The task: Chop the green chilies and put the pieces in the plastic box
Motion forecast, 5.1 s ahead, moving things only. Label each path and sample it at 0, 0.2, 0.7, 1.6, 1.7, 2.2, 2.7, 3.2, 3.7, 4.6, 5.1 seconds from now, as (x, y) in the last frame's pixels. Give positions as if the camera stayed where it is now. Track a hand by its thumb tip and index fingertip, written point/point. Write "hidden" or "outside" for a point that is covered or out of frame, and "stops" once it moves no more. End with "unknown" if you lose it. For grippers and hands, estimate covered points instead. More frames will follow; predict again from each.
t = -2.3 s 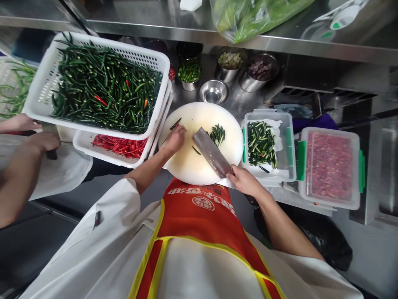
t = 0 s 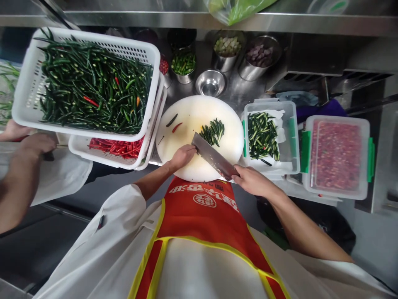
steel cleaver: (215, 157) (214, 156) (212, 145) (211, 153) (209, 152) (200, 146) (200, 148) (206, 157) (209, 142) (204, 146) (205, 155)
red chili: (177, 127) (177, 127) (178, 125) (194, 150) (194, 150) hidden hidden hidden hidden (213, 117) (213, 117)
dark green chili: (172, 120) (172, 120) (172, 120) (172, 120) (172, 120) (172, 120) (172, 120) (173, 122) (190, 144) hidden hidden
small green chili: (187, 137) (190, 139) (195, 143) hidden hidden hidden hidden hidden hidden hidden hidden
left hand: (195, 153)/(197, 153) (195, 152)/(197, 153) (177, 132)/(179, 130) (191, 149)/(193, 150) (192, 149)/(194, 149) (189, 147)/(192, 148) (189, 148)/(192, 148) (171, 128)/(173, 126) (186, 146)/(189, 146) (193, 149)/(196, 149) (149, 107)/(145, 98)
right hand: (234, 175)/(234, 176) (230, 173)/(230, 174) (227, 168)/(227, 169) (228, 171)/(229, 173) (229, 171)/(230, 174) (214, 164)/(215, 165) (212, 161)/(211, 161) (221, 175)/(224, 176) (225, 160)/(226, 162) (221, 160)/(222, 162) (224, 167)/(225, 170)

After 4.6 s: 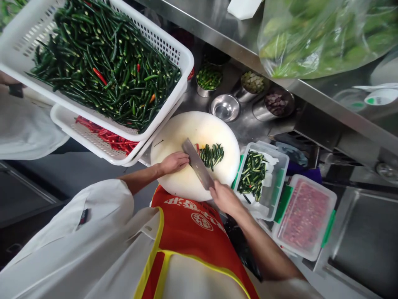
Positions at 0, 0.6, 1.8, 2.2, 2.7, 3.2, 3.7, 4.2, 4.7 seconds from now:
steel cleaver: (198, 164) (197, 174) (216, 163) (216, 163) (214, 165) (214, 170) (215, 176) (219, 182) (212, 163)
handful of green chilies: hidden hidden (109, 40) (192, 150) (189, 146) (185, 146) stops
yellow-orange chili: hidden hidden (112, 35) (193, 141) (190, 145) (202, 160) (204, 168) (205, 169) (202, 166)
left hand: (187, 164)/(189, 164) (163, 112)/(162, 101) (124, 71)/(116, 38) (187, 149)/(190, 139) (182, 148)/(185, 137) (201, 159)/(201, 160) (202, 167)/(202, 168) stops
right hand: (210, 186)/(210, 187) (211, 194)/(210, 197) (218, 187)/(215, 185) (219, 187)/(216, 184) (218, 191)/(216, 188) (218, 197)/(218, 194) (225, 205)/(224, 205) (226, 207)/(225, 209) (220, 190)/(219, 192)

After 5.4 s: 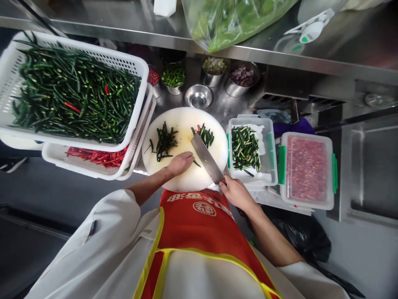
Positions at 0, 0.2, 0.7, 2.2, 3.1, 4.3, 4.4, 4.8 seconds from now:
steel cleaver: (207, 159) (207, 160) (210, 172) (208, 169) (203, 172) (198, 178) (196, 179) (193, 166)
left hand: (193, 161)/(193, 162) (192, 162)/(193, 163) (192, 164)/(193, 164) (190, 163)/(192, 164) (174, 147)/(176, 145) (186, 165)/(187, 167) stops
right hand: (222, 182)/(221, 184) (222, 184)/(221, 185) (224, 193)/(225, 194) (226, 191)/(226, 192) (223, 191)/(223, 193) (207, 212)/(206, 210) (207, 216)/(206, 214) (200, 198)/(200, 195)

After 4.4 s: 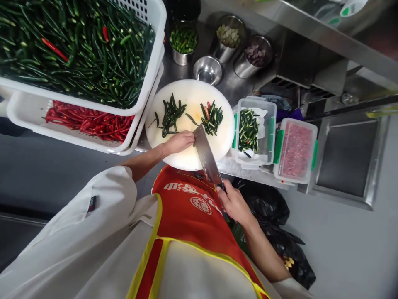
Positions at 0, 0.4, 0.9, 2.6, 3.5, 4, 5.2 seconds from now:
steel cleaver: (207, 155) (202, 144) (204, 155) (214, 150) (206, 138) (210, 150) (203, 136)
green chili: hidden hidden hidden hidden (171, 133) (186, 138) (196, 146)
left hand: (194, 143)/(193, 145) (194, 144)/(193, 146) (189, 116)/(192, 119) unknown
right hand: (219, 188)/(216, 187) (209, 173)/(207, 171) (216, 184)/(213, 184) (221, 180)/(219, 180) (213, 167)/(214, 169) (221, 179)/(221, 180) (210, 166)/(213, 167)

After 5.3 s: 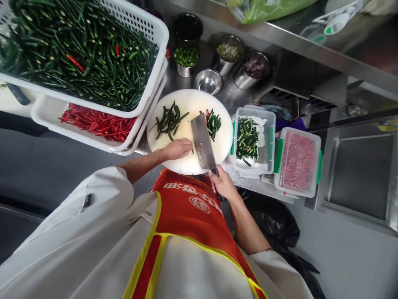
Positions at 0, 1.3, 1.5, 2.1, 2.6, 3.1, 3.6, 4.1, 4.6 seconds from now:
steel cleaver: (203, 143) (200, 153) (200, 148) (207, 156) (206, 161) (200, 145) (208, 158) (205, 156) (197, 145)
green chili: hidden (179, 131) (179, 131) (186, 140) hidden hidden hidden hidden hidden
green chili: (183, 116) (183, 116) (183, 116) (183, 116) (183, 116) (183, 116) (190, 117) (190, 150) (190, 150)
left hand: (189, 148)/(191, 149) (190, 153)/(191, 153) (190, 151)/(190, 153) (184, 140)/(185, 141) (189, 152)/(190, 153) (190, 150)/(190, 151) (185, 120)/(186, 119) (188, 148)/(190, 149) (189, 148)/(190, 150)
right hand: (209, 172)/(212, 174) (211, 183)/(211, 183) (209, 178)/(210, 179) (214, 187)/(215, 189) (218, 191)/(214, 187) (208, 175)/(208, 177) (219, 189)/(220, 191) (217, 187)/(217, 190) (205, 174)/(208, 175)

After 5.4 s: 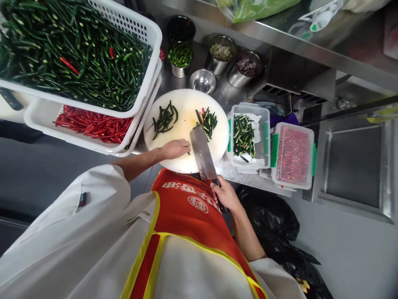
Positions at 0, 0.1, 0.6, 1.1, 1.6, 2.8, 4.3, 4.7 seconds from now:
steel cleaver: (203, 153) (202, 154) (196, 150) (197, 158) (198, 155) (200, 156) (200, 159) (200, 154)
green chili: hidden hidden hidden (170, 131) (183, 152) hidden hidden hidden
green chili: hidden hidden hidden hidden (161, 135) (171, 142) hidden hidden
left hand: (188, 148)/(189, 150) (187, 151)/(189, 153) (188, 151)/(189, 152) (166, 134)/(169, 133) (182, 150)/(184, 152) (168, 143)/(170, 143) (171, 129)/(172, 130) (185, 146)/(185, 148)
right hand: (211, 183)/(212, 186) (211, 185)/(212, 186) (206, 179)/(207, 180) (213, 186)/(214, 186) (211, 183)/(211, 182) (213, 185)/(213, 186) stops

